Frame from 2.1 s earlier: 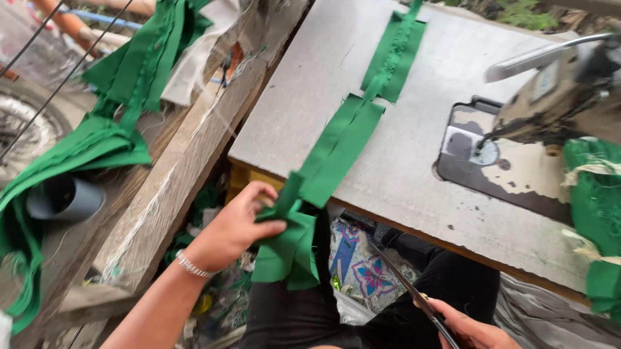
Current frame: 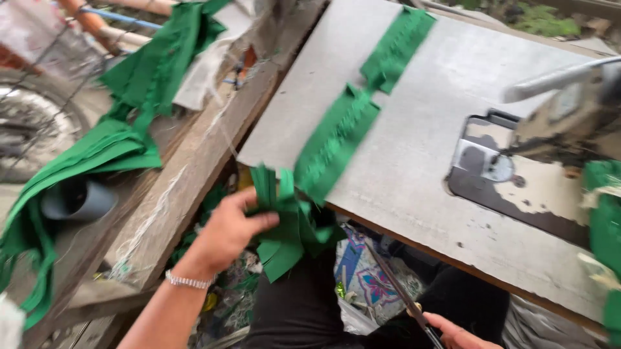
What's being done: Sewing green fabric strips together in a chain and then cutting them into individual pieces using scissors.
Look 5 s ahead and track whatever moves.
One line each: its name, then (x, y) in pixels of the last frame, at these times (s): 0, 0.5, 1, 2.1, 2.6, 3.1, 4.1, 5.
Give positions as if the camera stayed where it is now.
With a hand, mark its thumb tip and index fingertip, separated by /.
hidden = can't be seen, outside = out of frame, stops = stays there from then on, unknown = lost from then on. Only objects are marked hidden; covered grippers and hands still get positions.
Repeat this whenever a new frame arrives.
long metal scissors: hidden (333, 336) (337, 336) hidden hidden (386, 322) (397, 320) (353, 319)
chain of sewn green fabric strips: (363, 97) (329, 168) (335, 171) (386, 99) (353, 112) (366, 128) (362, 130) (332, 145)
bunch of cut green fabric pieces: (288, 228) (248, 310) outside (315, 216) (239, 267) (268, 318) (276, 298) (268, 331)
left hand: (283, 219)/(287, 200) (235, 332)/(238, 319) outside (317, 196)/(325, 183) (256, 288)/(274, 287) outside/(261, 346) (287, 262)/(292, 253) (268, 319)/(271, 305)

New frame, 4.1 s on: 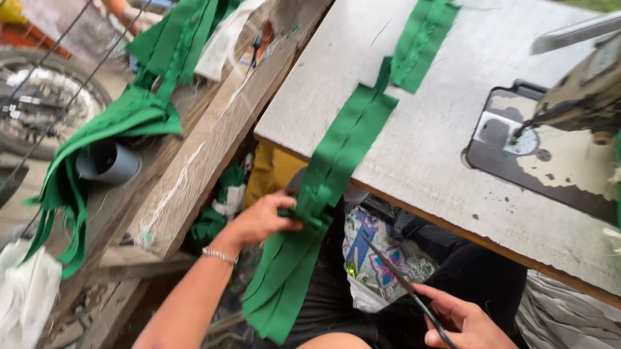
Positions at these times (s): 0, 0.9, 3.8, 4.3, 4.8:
long metal scissors: (408, 287) (364, 281) hidden (497, 216) (475, 233)
chain of sewn green fabric strips: (376, 93) (346, 108) (392, 46) (384, 76) (407, 71)
bunch of cut green fabric pieces: (289, 262) (283, 291) (286, 198) (304, 94) (313, 85)
left hand: (300, 226)/(305, 218) (282, 278)/(285, 265) (316, 160)/(326, 146) (329, 51)/(338, 27) (384, 188)/(375, 162)
right hand: (424, 335)/(413, 286) (380, 314)/(367, 277) unknown

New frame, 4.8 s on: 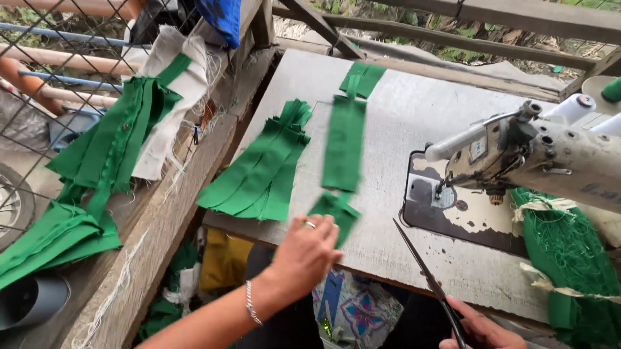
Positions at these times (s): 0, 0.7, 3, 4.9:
long metal scissors: (432, 281) (435, 319) outside hidden
chain of sewn green fabric strips: (344, 145) (352, 202) (362, 160) (361, 144)
left hand: (344, 256)/(331, 232) (323, 315)/(326, 277) (331, 231)/(322, 221) (316, 214)/(322, 206)
right hand: (464, 348)/(456, 302) outside/(447, 329) outside unknown

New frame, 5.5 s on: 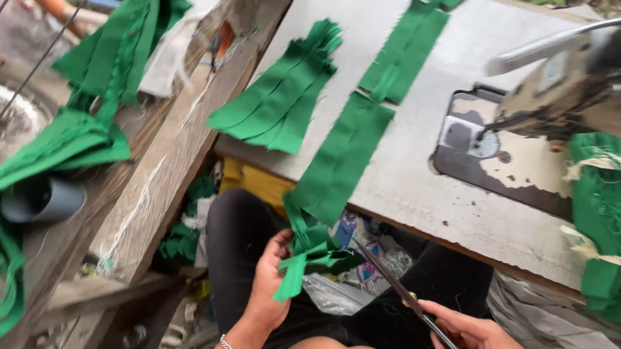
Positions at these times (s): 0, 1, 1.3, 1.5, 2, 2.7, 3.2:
long metal scissors: (408, 299) hidden hidden hidden (403, 314) (372, 320) (376, 321)
chain of sewn green fabric strips: (375, 101) (374, 108) (408, 69) (404, 72) (367, 126) (361, 142) (360, 142)
bunch of cut green fabric pieces: (312, 254) (324, 272) (347, 194) (342, 199) (309, 299) (294, 310) (299, 312)
left hand: (309, 259)/(295, 229) (324, 242)/(335, 224) (345, 151)/(355, 143) (340, 149)/(354, 141) (301, 307)/(299, 298) (289, 314)/(282, 305) (289, 313)/(283, 304)

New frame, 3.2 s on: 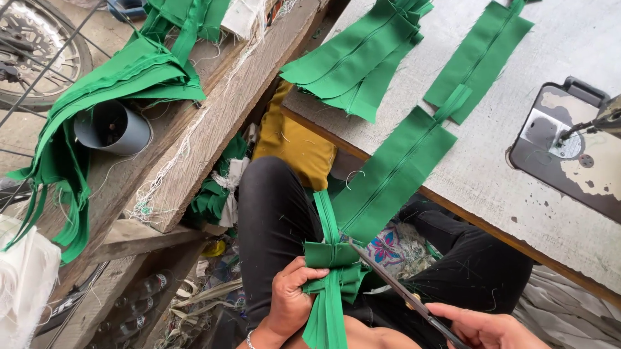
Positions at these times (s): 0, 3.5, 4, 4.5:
long metal scissors: (412, 301) (402, 318) (436, 316) (468, 314)
chain of sewn green fabric strips: (437, 118) (437, 135) (488, 91) (477, 92)
bunch of cut green fabric pieces: (332, 281) (346, 64) stops
small bunch of cut green fabric pieces: hidden (337, 266) (383, 212) (364, 230)
left hand: (333, 280)/(328, 271) (332, 274)/(333, 268) (438, 144)/(431, 138) (366, 234)/(359, 232)
right hand: outside/(427, 306) outside/(415, 325) unknown

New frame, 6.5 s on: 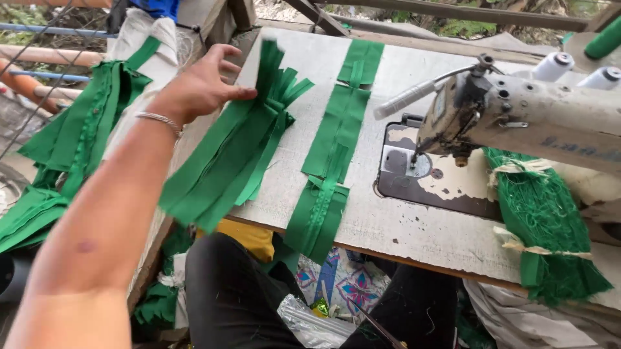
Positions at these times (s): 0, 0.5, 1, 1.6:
chain of sewn green fabric strips: (335, 145) (338, 133) (331, 171) (328, 183)
single green fabric piece: (316, 218) (304, 228) (248, 334) outside
left hand: (253, 93)/(233, 56) (322, 207)/(310, 181) (300, 307)/(309, 304) (284, 321)/(296, 324)

